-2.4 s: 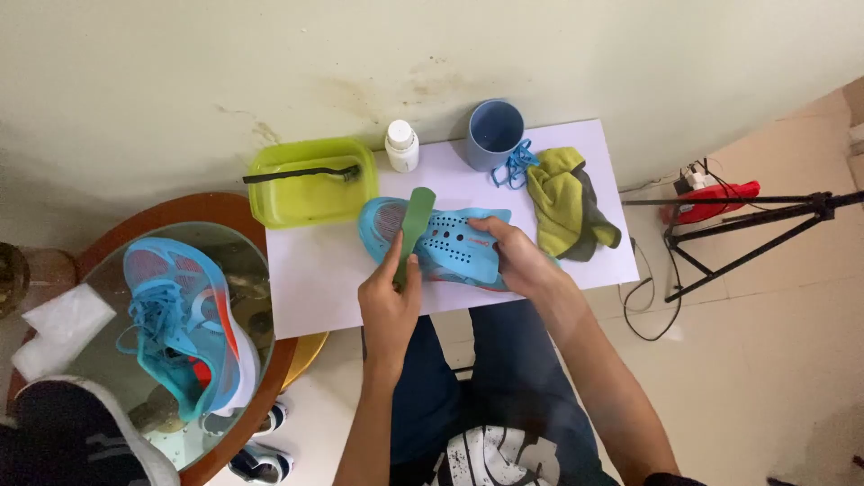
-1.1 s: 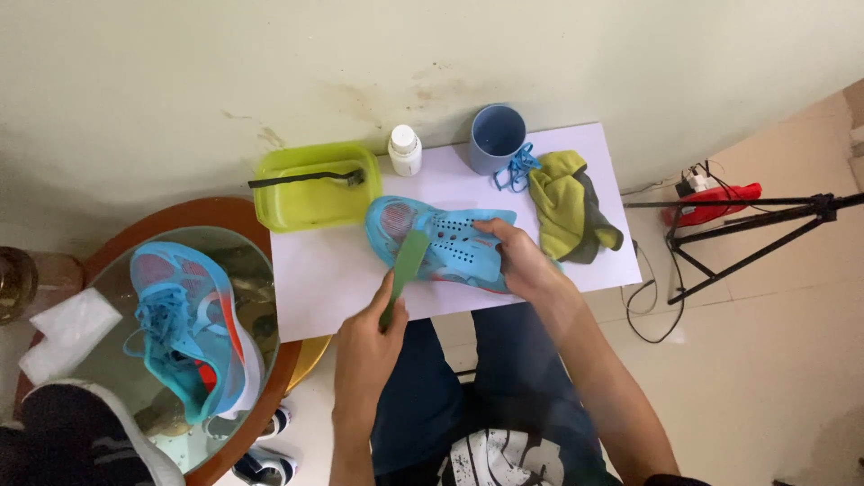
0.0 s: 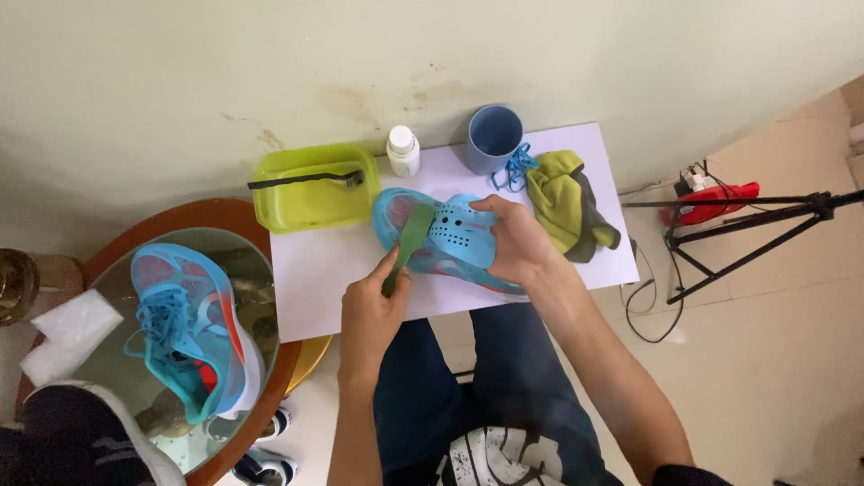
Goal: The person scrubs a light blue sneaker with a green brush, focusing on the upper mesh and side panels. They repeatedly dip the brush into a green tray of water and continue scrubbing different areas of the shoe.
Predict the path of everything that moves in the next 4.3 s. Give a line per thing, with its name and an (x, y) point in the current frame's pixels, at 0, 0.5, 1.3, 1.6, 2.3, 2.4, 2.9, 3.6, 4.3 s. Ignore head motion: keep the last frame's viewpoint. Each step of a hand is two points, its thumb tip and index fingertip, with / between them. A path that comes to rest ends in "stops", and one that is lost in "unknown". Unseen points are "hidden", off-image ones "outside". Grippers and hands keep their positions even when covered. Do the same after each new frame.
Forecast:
green scrubbing brush: (408, 247) (406, 243) (417, 241) (429, 255) (408, 257) (408, 257) (406, 254) (417, 246) (411, 242)
left hand: (402, 274)/(400, 251) (397, 267)/(395, 247) (410, 265)/(409, 227) (414, 277)/(417, 240) (400, 287)/(398, 248) (400, 287)/(398, 248) (400, 281)/(398, 244) (404, 272)/(405, 237) (400, 263)/(407, 232)
right hand: (458, 201)/(443, 212) (521, 227)/(538, 176) (453, 269)/(468, 212) (463, 262)/(468, 217) (512, 277)/(474, 243) (509, 264)/(464, 251) (512, 258)/(481, 252) (499, 264)/(479, 258) (497, 260)/(476, 257)

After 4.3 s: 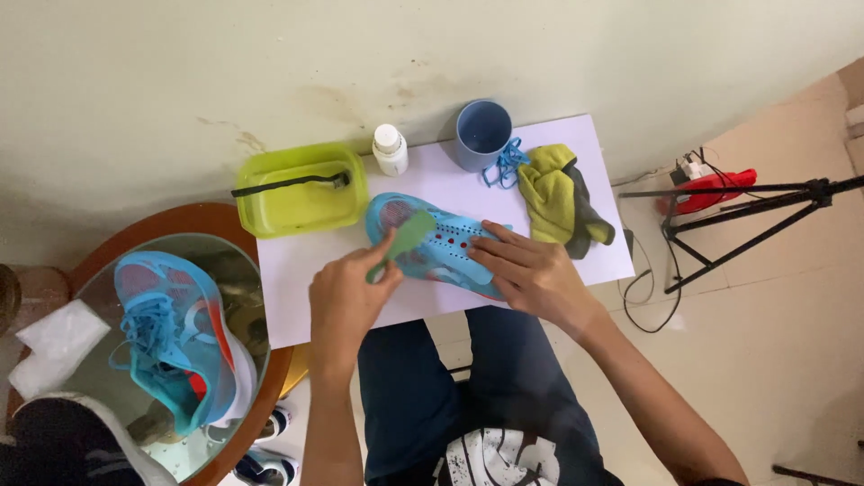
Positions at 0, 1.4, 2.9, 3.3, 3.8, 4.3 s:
green scrubbing brush: (401, 243) (410, 246) (448, 282) (412, 268) (414, 270) (396, 264)
left hand: (390, 264)/(397, 232) (399, 268)/(408, 237) (440, 301)/(439, 262) (410, 289)/(398, 255) (415, 297)/(404, 265) (397, 291)/(384, 259)
right hand: (489, 259)/(467, 257) (487, 261)/(465, 259) (491, 256)/(480, 254) (497, 275)/(499, 259) (480, 282)/(488, 271) (487, 262)/(490, 250)

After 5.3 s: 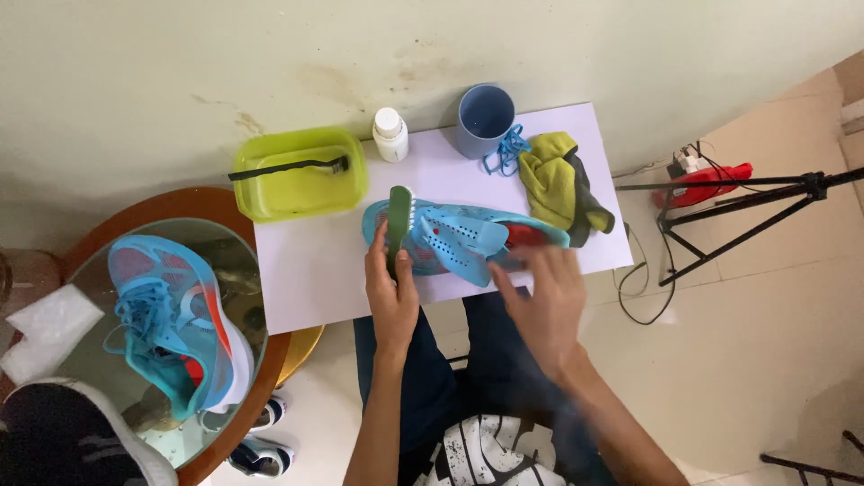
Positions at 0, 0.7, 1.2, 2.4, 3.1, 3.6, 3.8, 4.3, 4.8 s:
light blue unlaced sneaker: (462, 239) (460, 241) (449, 227) (458, 216) (455, 214) (452, 215) (455, 215) (449, 217) (442, 222)
green scrubbing brush: (397, 231) (444, 268) (427, 268) (451, 246) (451, 241) (426, 253) (439, 259) (456, 260) (426, 293)
left hand: (397, 252)/(380, 220) (443, 283)/(434, 253) (426, 292)/(418, 266) (442, 269)/(436, 234) (442, 257)/(438, 227) (421, 271)/(415, 242) (433, 275)/(431, 249) (449, 273)/(449, 247) (415, 312)/(417, 284)
right hand: (491, 262)/(510, 258) (494, 253)/(498, 260) (500, 239)/(494, 227) (502, 243)/(498, 229) (499, 238)/(494, 223) (497, 241)/(493, 225) (499, 238)/(497, 222) (492, 243)/(488, 225) (486, 247)/(479, 227)

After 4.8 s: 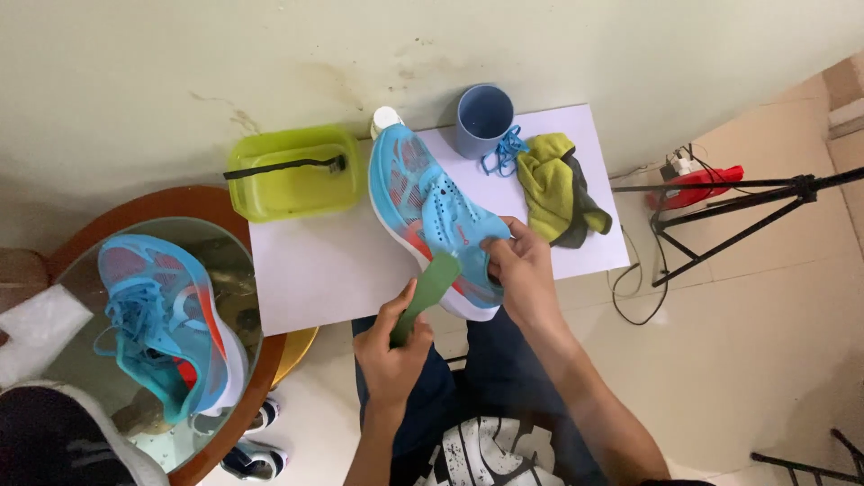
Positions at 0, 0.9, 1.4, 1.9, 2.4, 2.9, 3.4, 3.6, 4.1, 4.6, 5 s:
light blue unlaced sneaker: (441, 223) (445, 219) (445, 217) (443, 219) (440, 220) (440, 220) (433, 223) (438, 219) (448, 215) (446, 214) (449, 198)
green scrubbing brush: (425, 294) (310, 195) (307, 194) (267, 195) (345, 235) (425, 301) (427, 301) (418, 290) (424, 283) (432, 279) (440, 249)
left hand: (415, 313)/(416, 285) (304, 215)/(298, 195) (303, 205)/(296, 193) (278, 221)/(253, 194) (347, 254)/(330, 232) (424, 320)/(419, 304) (426, 316)/(424, 305) (416, 307)/(414, 294) (421, 294)/(423, 285) (428, 298)/(429, 290) (435, 268)/(442, 254)
right hand: (485, 248)/(479, 227) (490, 246)/(485, 226) (491, 244)/(485, 224) (486, 244)/(480, 223) (483, 245)/(477, 227) (485, 237)/(486, 233) (480, 249)/(474, 228) (483, 244)/(478, 225) (494, 227)/(491, 210) stops

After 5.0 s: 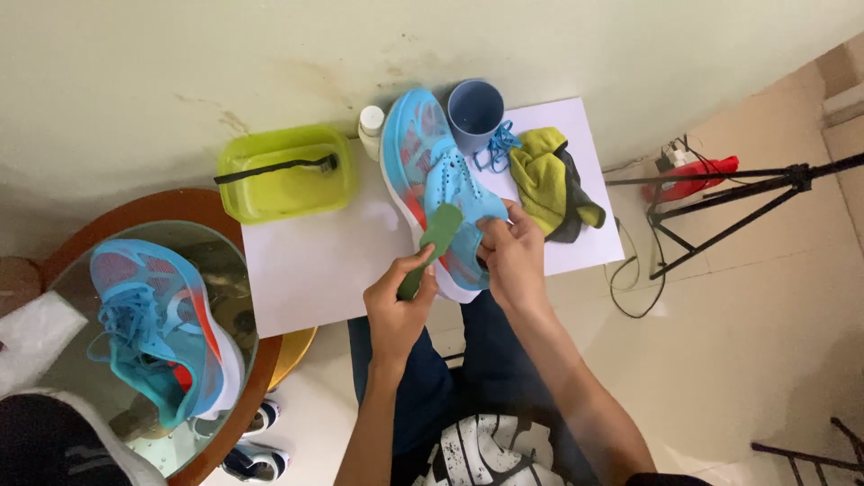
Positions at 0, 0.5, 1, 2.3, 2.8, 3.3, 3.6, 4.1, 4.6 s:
green scrubbing brush: (432, 247) (426, 235) (417, 240) (415, 229) (413, 184) (410, 207) (415, 243) (424, 207) (431, 210)
left hand: (428, 267)/(434, 252) (423, 257)/(428, 242) (416, 264)/(418, 249) (415, 252)/(416, 248) (414, 203)/(417, 193) (417, 232)/(413, 220) (431, 269)/(435, 269) (428, 242)/(441, 238) (442, 240)/(449, 253)
right hand: (482, 227)/(479, 207) (474, 224)/(471, 202) (471, 225)/(465, 204) (479, 220)/(471, 199) (479, 219)/(474, 200) (481, 214)/(479, 208) (475, 217)/(477, 210) (472, 224)/(467, 204) (470, 214)/(469, 213)

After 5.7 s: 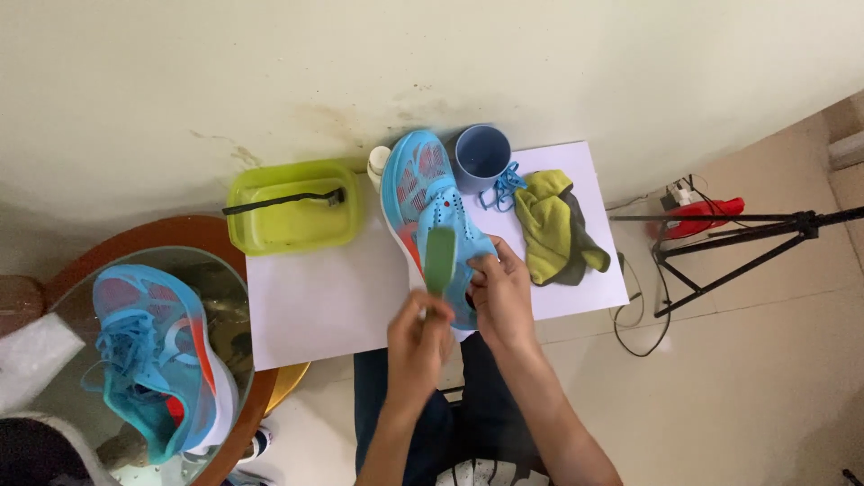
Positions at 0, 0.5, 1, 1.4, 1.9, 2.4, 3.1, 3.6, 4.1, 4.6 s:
light blue unlaced sneaker: (435, 232) (433, 234) (431, 233) (431, 235) (430, 231) (430, 231) (433, 234) (435, 242) (431, 278) (416, 296)
green scrubbing brush: (436, 275) (441, 299) (438, 311) (435, 284) (443, 263) (438, 270) (348, 306) (326, 301) (374, 304) (387, 313)
left hand: (445, 307)/(449, 322) (441, 338)/(447, 346) (446, 346)/(455, 356) (443, 313)/(453, 329) (452, 300)/(464, 308) (445, 302)/(455, 324) (355, 339)/(370, 308) (336, 334)/(313, 287) (376, 326)/(377, 314) (386, 327)/(398, 323)
right hand: (473, 262)/(478, 256) (475, 260)/(481, 255) (474, 259)/(478, 252) (471, 260)/(475, 252) (466, 267)/(464, 243) (468, 265)/(471, 255) (470, 259)/(481, 239) (477, 262)/(483, 241) (463, 323)/(454, 301) (435, 319)/(429, 285)

